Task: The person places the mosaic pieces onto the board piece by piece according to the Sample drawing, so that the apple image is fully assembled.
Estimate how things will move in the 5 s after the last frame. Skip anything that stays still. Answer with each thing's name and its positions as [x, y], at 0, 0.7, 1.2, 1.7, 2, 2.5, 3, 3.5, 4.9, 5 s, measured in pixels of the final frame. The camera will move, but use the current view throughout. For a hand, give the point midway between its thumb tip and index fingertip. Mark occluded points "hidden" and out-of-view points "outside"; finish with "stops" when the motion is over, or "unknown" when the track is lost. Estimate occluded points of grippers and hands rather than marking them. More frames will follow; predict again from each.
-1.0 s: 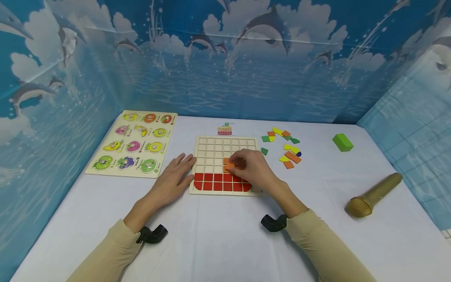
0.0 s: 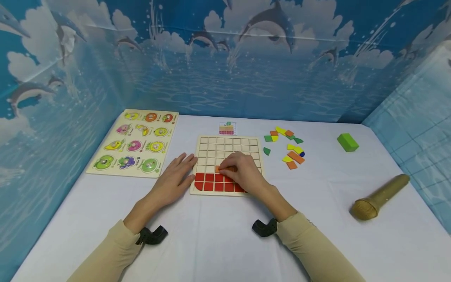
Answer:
orange square tile: [292, 154] [292, 154] [292, 154] [293, 153] [292, 153] [283, 148] [244, 154] [225, 158] [219, 162] [220, 162]
right hand: [225, 170] [273, 143] [298, 142] [296, 153] [294, 153] [290, 145] [254, 151] [233, 154] [232, 160] [234, 159]

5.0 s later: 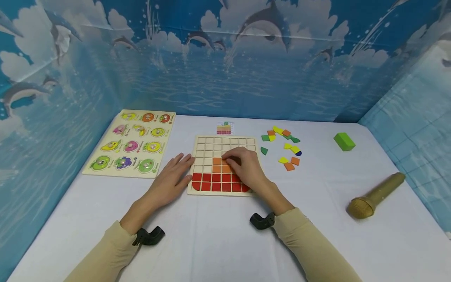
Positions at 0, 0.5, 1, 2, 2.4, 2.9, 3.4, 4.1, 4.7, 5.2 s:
orange square tile: [295, 161] [295, 160] [295, 160] [294, 160] [291, 157] [248, 159] [210, 165] [206, 170] stops
right hand: [232, 159] [273, 153] [303, 157] [300, 161] [297, 156] [255, 157] [218, 162] [212, 166] [231, 158] [285, 159]

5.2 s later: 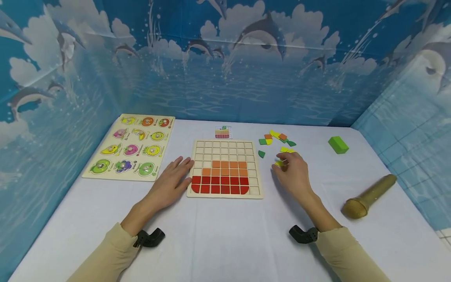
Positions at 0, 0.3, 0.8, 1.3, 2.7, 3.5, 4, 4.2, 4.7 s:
orange square tile: [285, 170] [285, 170] [282, 164] [239, 159] [207, 163] stops
orange square tile: [283, 137] [283, 137] [283, 137] [283, 137] [283, 137] [282, 137] [282, 137] [282, 137] [266, 132]
right hand: [281, 162] [291, 167] [288, 164] [245, 159] [216, 158] [280, 124] [289, 135] [288, 136] [273, 131]

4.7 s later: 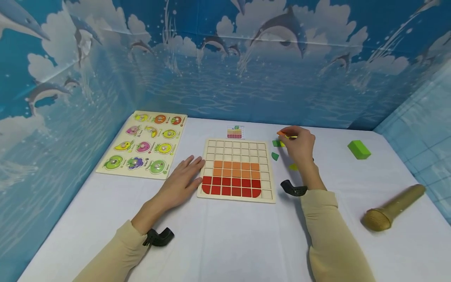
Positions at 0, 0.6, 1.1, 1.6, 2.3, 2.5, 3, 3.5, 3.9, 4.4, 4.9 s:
orange square tile: [281, 134] [229, 149] [211, 165] stops
orange square tile: [283, 138] [283, 138] [283, 138] [283, 138] [283, 138] [283, 138] [283, 139] [283, 140] [286, 143] [285, 141] [253, 143]
right hand: [288, 132] [235, 150] [217, 165] [216, 164] [225, 155] [241, 145] [280, 137] [290, 141] [291, 142] [292, 138] [259, 142]

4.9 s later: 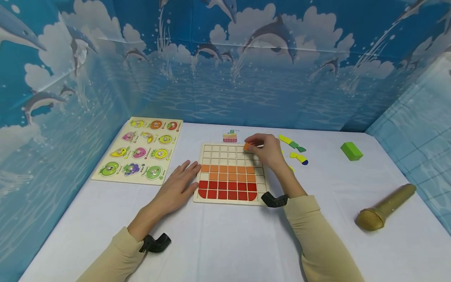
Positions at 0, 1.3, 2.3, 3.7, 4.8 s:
orange square tile: [247, 146] [205, 173] stops
yellow curved tile: [278, 149] [278, 149] [278, 149] [279, 151] [252, 150]
right hand: [254, 145] [211, 172] [209, 176] [286, 147] [258, 148]

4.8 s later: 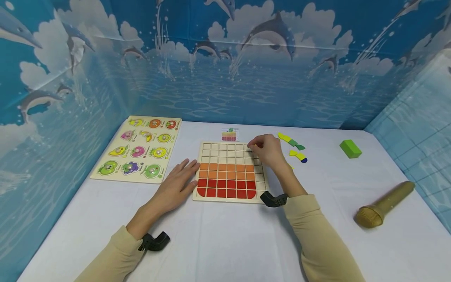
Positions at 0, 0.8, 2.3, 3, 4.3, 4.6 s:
yellow curved tile: [251, 148] [230, 160] [231, 160] [231, 160] hidden hidden
yellow curved tile: [293, 153] hidden [292, 153] [284, 149] [209, 159] [204, 159]
right hand: [257, 146] [236, 155] [298, 150] [289, 149] [216, 154] [212, 156]

